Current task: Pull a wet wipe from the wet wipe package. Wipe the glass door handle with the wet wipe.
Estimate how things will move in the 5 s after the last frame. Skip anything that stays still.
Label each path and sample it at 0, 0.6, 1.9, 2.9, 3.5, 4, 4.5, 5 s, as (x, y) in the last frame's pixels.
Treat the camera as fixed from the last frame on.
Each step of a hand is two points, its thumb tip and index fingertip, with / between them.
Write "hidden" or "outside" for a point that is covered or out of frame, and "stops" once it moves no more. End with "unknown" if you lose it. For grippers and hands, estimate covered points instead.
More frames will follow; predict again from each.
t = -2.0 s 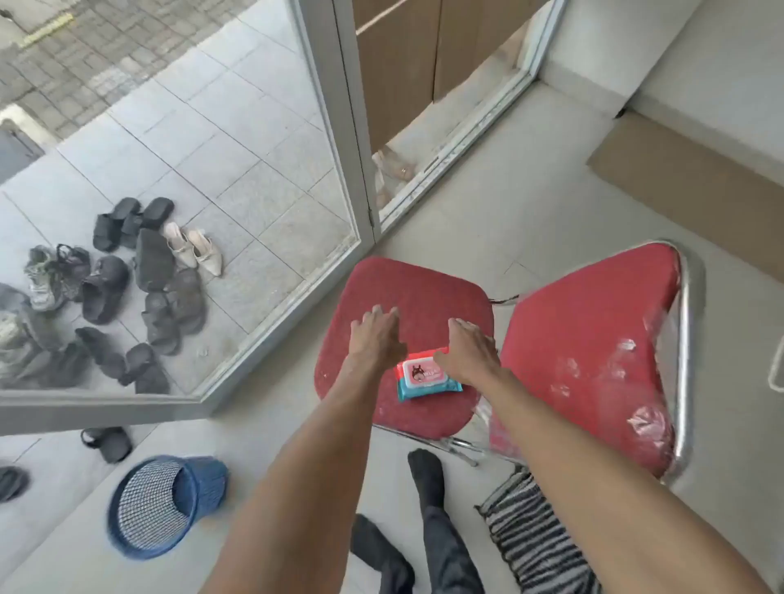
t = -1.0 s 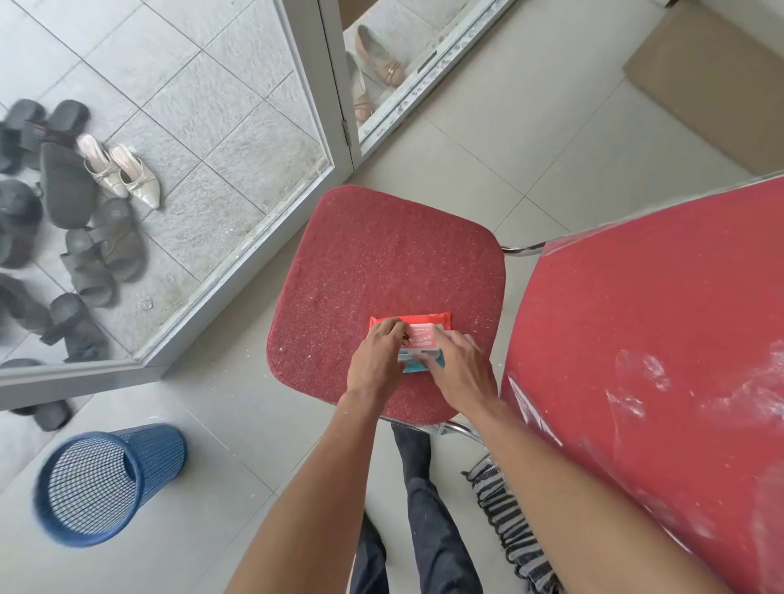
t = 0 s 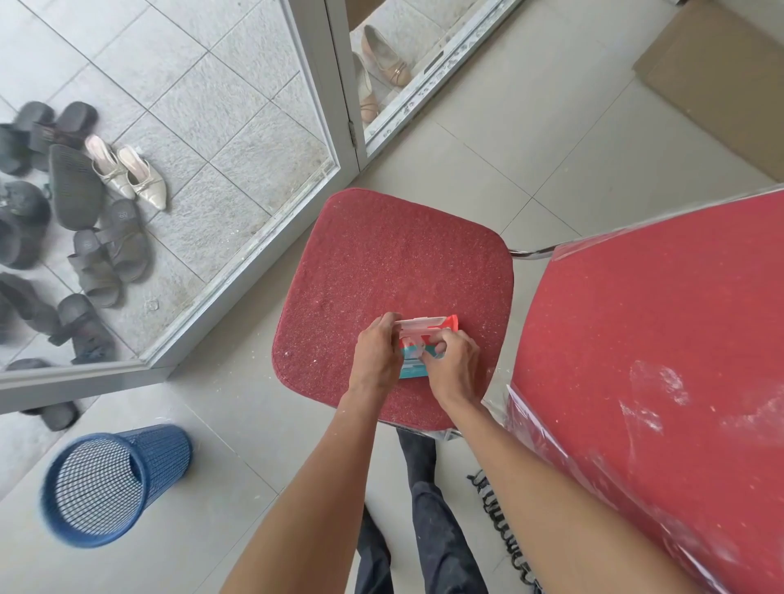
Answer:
left hand: (390, 333)/(401, 326) (389, 352)/(404, 326) (409, 388)/(420, 350) unknown
right hand: (421, 352)/(430, 348) (427, 348)/(424, 346) (457, 344)/(457, 347) unknown

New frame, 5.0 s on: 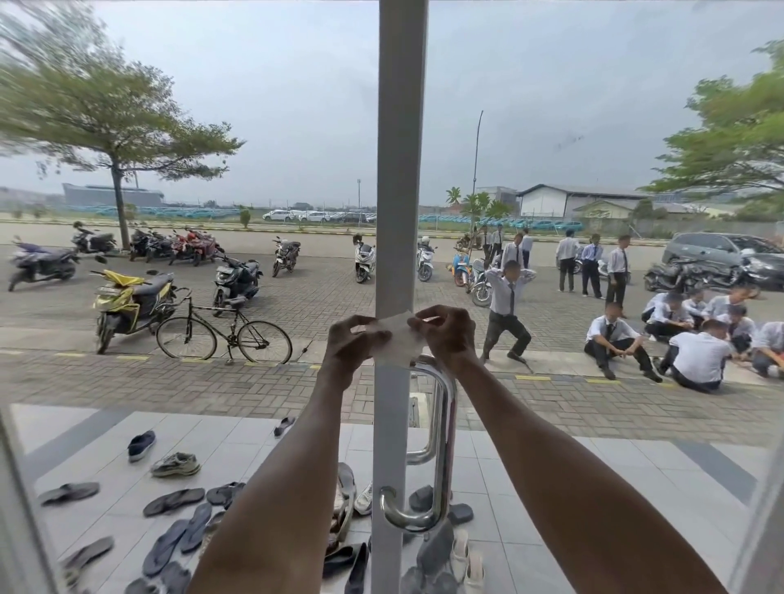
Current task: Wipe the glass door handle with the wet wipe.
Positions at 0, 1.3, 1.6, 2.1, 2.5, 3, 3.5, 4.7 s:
white wet wipe: (396, 339) (393, 347) (382, 340) (394, 350) (402, 356) (403, 357) (409, 359) (443, 373)
left hand: (385, 341)/(380, 329) (382, 341)/(385, 335) (361, 345)/(377, 329) (371, 347)/(387, 306) (369, 350)/(389, 309) (372, 349)/(390, 313) (380, 345)/(388, 316) (397, 367)/(398, 354)
right hand: (408, 323)/(416, 322) (401, 369)/(397, 359) (392, 351)/(392, 350) (408, 362)/(400, 359) (407, 365)/(408, 351) (410, 370)/(412, 350) (422, 369)/(422, 350) (434, 380)/(452, 377)

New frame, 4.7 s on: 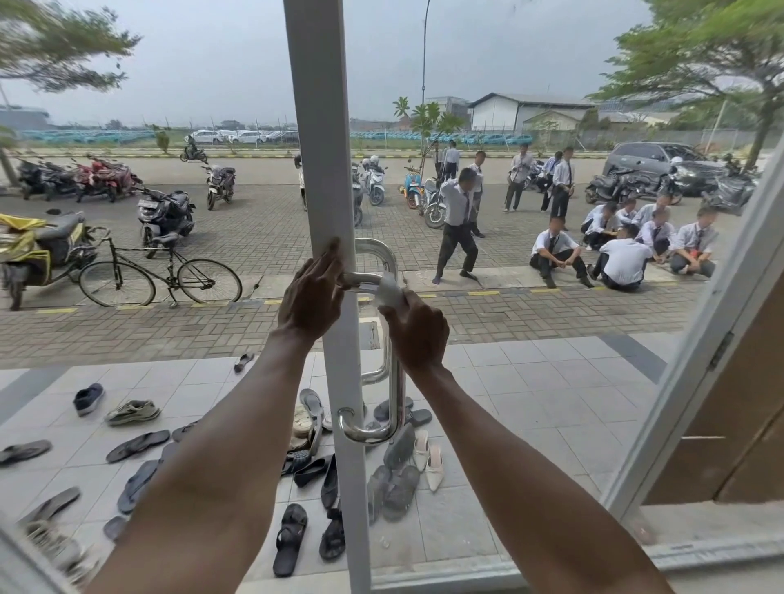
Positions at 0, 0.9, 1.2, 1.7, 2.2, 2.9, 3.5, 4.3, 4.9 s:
white wet wipe: (390, 291) (394, 343) (394, 303) (397, 345) (396, 391) (397, 414) (394, 433) (392, 428) (394, 396)
left hand: (339, 290)/(340, 276) (327, 303)/(321, 261) (317, 334)/(319, 274) (323, 362)/(340, 311) (327, 378)/(341, 327) (332, 393)/(344, 339) stops
right hand: (380, 300)/(399, 295) (385, 344)/(400, 348) (382, 305)/(400, 307) (384, 341)/(401, 346) (386, 392)/(397, 396) (387, 416)/(398, 415) (383, 429)/(393, 433) (387, 423)/(393, 427) (382, 407)/(387, 408)

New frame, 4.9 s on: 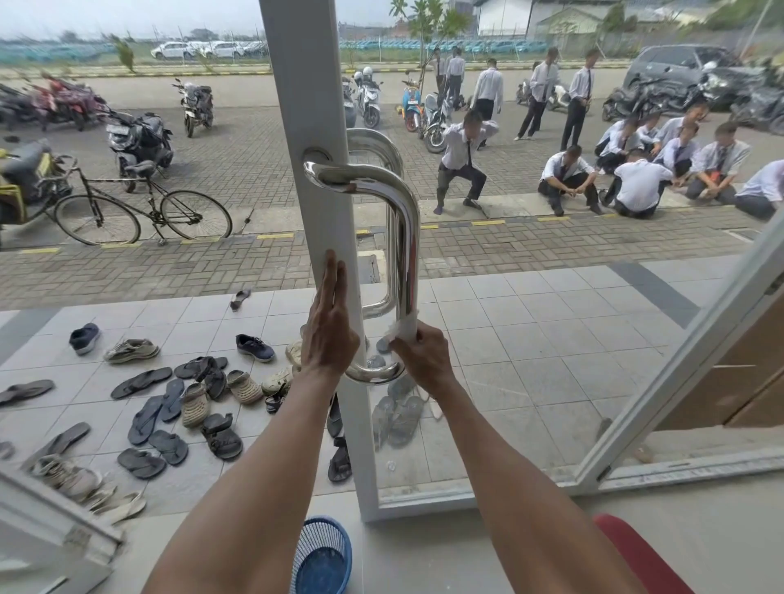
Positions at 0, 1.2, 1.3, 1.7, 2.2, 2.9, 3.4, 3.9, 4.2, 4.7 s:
white wet wipe: (403, 329) (404, 324) (405, 330) (405, 242) (404, 304) (405, 308) (405, 349) (403, 363) (408, 371) (409, 374)
left hand: (333, 327)/(340, 264) (329, 326)/(337, 265) (330, 328)/(338, 266) (330, 328)/(338, 267) (322, 327)/(336, 266) (324, 334)/(336, 276) (319, 347)/(331, 294) (322, 380)/(314, 334) (381, 447)/(382, 432) (426, 382)/(424, 380)
right hand: (389, 343)/(394, 344) (377, 328)/(391, 338) (378, 329)/(391, 344) (380, 248)/(396, 262) (382, 312)/(393, 325) (378, 316)/(391, 327) (381, 354)/(395, 355) (378, 365)/(394, 359) (397, 367)/(400, 348) (417, 363)/(407, 354)

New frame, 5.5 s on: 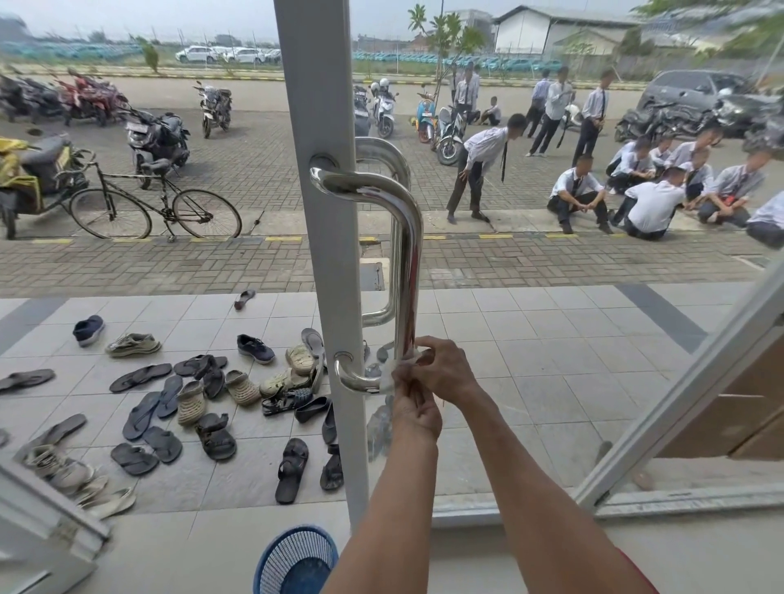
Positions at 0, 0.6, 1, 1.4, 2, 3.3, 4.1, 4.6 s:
white wet wipe: (402, 371) (397, 370) (380, 381) (337, 367) (352, 365) (338, 368) (335, 386) (345, 381)
left hand: (402, 370)/(412, 364) (399, 356)/(403, 369) (370, 379)/(376, 376) (344, 354)/(329, 366) (366, 394)/(372, 373) (332, 359)/(353, 375) (328, 383)/(344, 375) (350, 371)/(350, 378)
right hand: (396, 372)/(407, 355) (394, 313)/(400, 294) stops

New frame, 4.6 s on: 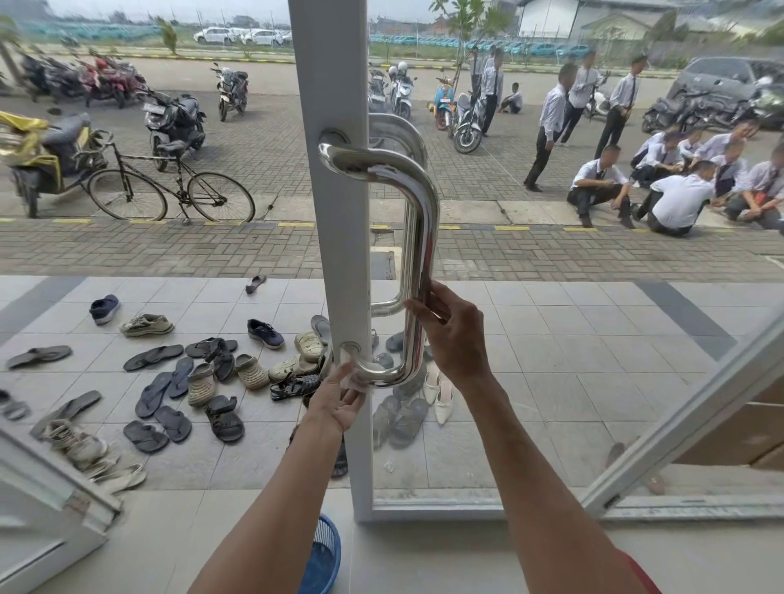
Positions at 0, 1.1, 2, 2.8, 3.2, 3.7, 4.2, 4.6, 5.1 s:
white wet wipe: (352, 372) (341, 349) (378, 376) (407, 367) (415, 366) (407, 369) (399, 338) (400, 338) (403, 368)
left hand: (357, 362)/(357, 370) (332, 397)/(354, 349) (365, 389)/(376, 369) (420, 374)/(413, 357) (429, 361)/(409, 363) (395, 361)/(386, 358) (354, 361)/(340, 352) (342, 334)/(330, 313) (320, 329)/(336, 269)
right hand: (408, 302)/(415, 280) (407, 303)/(415, 282) (407, 303)/(415, 284) (432, 319)/(450, 297) (388, 385)/(399, 392) (406, 372)/(413, 376) (404, 334)/(418, 327) (405, 334)/(418, 340) (413, 368)/(426, 364)

